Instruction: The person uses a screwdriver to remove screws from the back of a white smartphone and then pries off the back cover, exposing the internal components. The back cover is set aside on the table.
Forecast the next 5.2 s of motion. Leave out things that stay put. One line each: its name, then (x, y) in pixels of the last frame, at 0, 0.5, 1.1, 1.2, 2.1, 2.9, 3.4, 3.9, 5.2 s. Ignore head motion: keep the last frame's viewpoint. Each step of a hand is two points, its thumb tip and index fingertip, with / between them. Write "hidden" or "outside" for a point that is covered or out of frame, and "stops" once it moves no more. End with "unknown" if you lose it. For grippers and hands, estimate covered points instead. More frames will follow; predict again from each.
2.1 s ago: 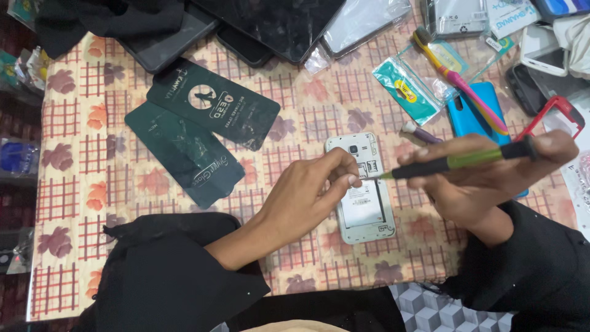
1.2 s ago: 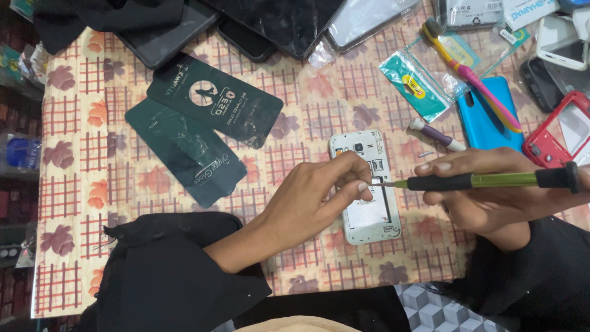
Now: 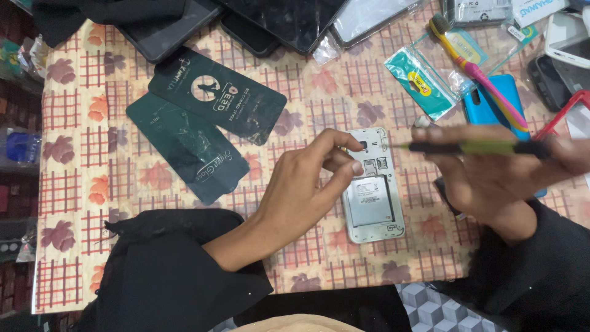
green and black screwdriver: (472, 148) (435, 114) (442, 154) (441, 139) (372, 105) (362, 123) (365, 121) (377, 112) (380, 118)
left hand: (356, 166)/(356, 150) (336, 150)/(337, 138) (271, 182)/(281, 169) (276, 178)/(281, 169) (278, 175)/(282, 173) (283, 175)/(285, 181) (308, 167)/(309, 153) (307, 150)/(316, 135) (334, 156)/(331, 138)
right hand: (439, 159)/(534, 139) (411, 122)/(466, 95) (411, 163)/(473, 137) (409, 140)/(490, 121) (360, 123)/(394, 85) (344, 142)/(382, 114) (356, 133)/(392, 100) (360, 136)/(407, 100) (353, 131)/(408, 93)

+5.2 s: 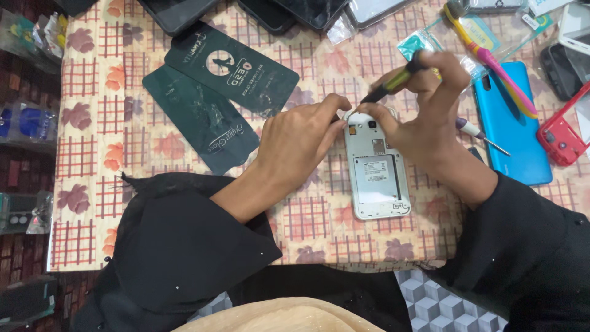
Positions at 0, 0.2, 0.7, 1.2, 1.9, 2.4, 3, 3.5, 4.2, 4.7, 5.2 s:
green and black screwdriver: (391, 85) (454, 83) (480, 116) (482, 121) (483, 139) (483, 138) (488, 139) (449, 69) (432, 71) (433, 72) (426, 77)
left hand: (343, 125)/(342, 107) (345, 120)/(347, 102) (358, 130)/(361, 104) (362, 136)/(366, 108) (360, 136)/(360, 122) (361, 137)/(359, 123) (361, 137)/(368, 113) (343, 101)/(339, 93) (339, 100)/(339, 91) (319, 139)/(324, 121) (308, 142)/(305, 142)
right hand: (363, 101)/(419, 54) (405, 97)/(498, 61) (416, 122)/(544, 83) (420, 124)/(576, 103) (417, 137)/(562, 118) (417, 139)/(542, 113) (427, 150)/(501, 111) (425, 89)/(486, 40) (413, 93)/(464, 41) (405, 98)/(447, 44) (400, 100)/(453, 54)

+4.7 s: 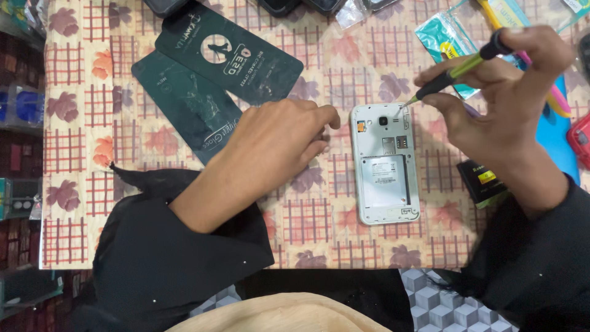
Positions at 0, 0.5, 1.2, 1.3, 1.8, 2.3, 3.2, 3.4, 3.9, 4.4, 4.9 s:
green and black screwdriver: (456, 72) (447, 77) (457, 81) (458, 76) (469, 70) (453, 89) (494, 147) (490, 151) (481, 175) (490, 175) (494, 171)
left hand: (325, 142)/(332, 122) (314, 145)/(311, 145) (327, 132)/(329, 127) (333, 134)/(331, 123) (333, 134)/(334, 126) (343, 136)/(337, 126) (381, 164)/(389, 127) (382, 165)/(392, 127) (382, 171)/(395, 129) (385, 177)/(393, 115) (374, 171)/(383, 135)
right hand: (421, 99)/(477, 43) (416, 100)/(482, 54) (425, 101)/(500, 54) (425, 98)/(505, 52) (434, 99)/(510, 52) (420, 100)/(482, 68) (434, 154)/(584, 140) (429, 158)/(583, 132) (426, 193)/(436, 160) (443, 199)/(452, 166) (434, 180)/(457, 153)

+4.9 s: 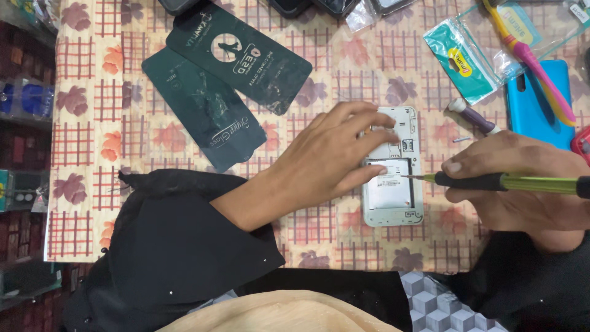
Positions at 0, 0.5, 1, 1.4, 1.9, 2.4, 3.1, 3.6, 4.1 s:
green and black screwdriver: (505, 183) (505, 192) (493, 201) (515, 199) (511, 210) (512, 215) (499, 212) (446, 208) (442, 211)
white smartphone: (391, 166) (389, 164) (382, 146) (378, 141) stops
left hand: (380, 175)/(392, 140) (382, 197)/(389, 184) (359, 156)/(368, 145) (392, 174)/(390, 171) (399, 179)/(397, 173) (400, 179)/(399, 175) (395, 145)/(396, 146) (368, 103)/(374, 112) (368, 103)/(375, 111)
right hand: (442, 188)/(468, 162) (447, 200)/(471, 179) (441, 209)/(438, 179) (459, 206)/(478, 174) (457, 218)/(471, 189) (460, 223)/(469, 207) (451, 224)/(457, 192) (451, 213)/(410, 196) (476, 213)/(408, 202)

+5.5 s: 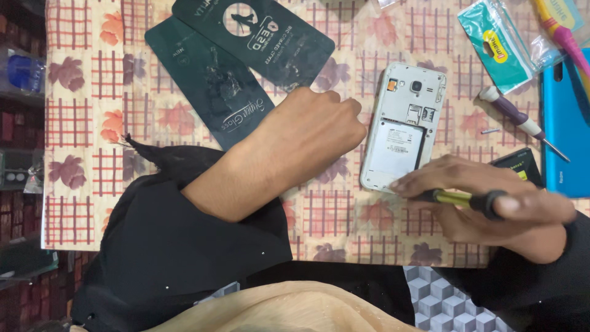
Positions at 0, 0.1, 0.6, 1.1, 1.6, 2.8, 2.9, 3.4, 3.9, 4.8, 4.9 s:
green and black screwdriver: (450, 197) (451, 205) (442, 209) (450, 208) (451, 217) (513, 222) (514, 221) (513, 226) (488, 230) (463, 225) (464, 223)
white smartphone: (404, 129) (404, 129) (404, 129) (399, 139) (404, 139) (392, 143) stops
left hand: (339, 128)/(335, 130) (338, 131)/(334, 134) (341, 132)/(337, 137) (367, 140)/(379, 127) (400, 145)/(401, 133) (403, 173)/(406, 152) (402, 174)/(406, 153) (404, 150)/(413, 113) (397, 145)/(406, 109) (337, 171)/(352, 165) (342, 165)/(343, 165)
right hand: (462, 219)/(430, 199) (436, 214)/(434, 186) (491, 221)/(427, 195) (438, 223)/(467, 199) (438, 234)/(419, 204) (510, 233)/(476, 209) (507, 240)/(480, 209) (456, 222)/(463, 203) (435, 229)/(449, 215) (492, 237)/(432, 207) (495, 236)/(437, 205)

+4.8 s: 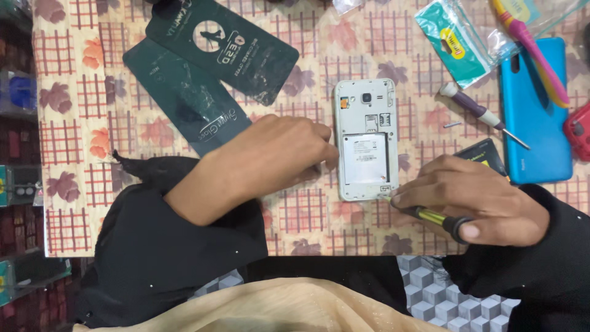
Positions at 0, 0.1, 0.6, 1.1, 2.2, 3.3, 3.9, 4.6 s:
green and black screwdriver: (430, 216) (428, 214) (434, 229) (423, 227) (427, 219) (484, 219) (470, 222) (456, 196)
white smartphone: (366, 140) (366, 140) (366, 140) (368, 151) (371, 154) (365, 139) stops
left hand: (310, 172)/(324, 166) (315, 166)/(316, 166) (329, 177)/(326, 167) (340, 132)/(334, 123) (357, 155)/(365, 135) (379, 191)/(393, 162) (376, 192)/(391, 157) (371, 162)/(377, 122)
right hand: (454, 226)/(402, 200) (455, 225)/(403, 199) (411, 223)/(436, 221) (418, 221)/(445, 230) (400, 222)/(457, 218) (448, 232)/(446, 198) (536, 241)/(433, 204) (425, 211)/(435, 184)

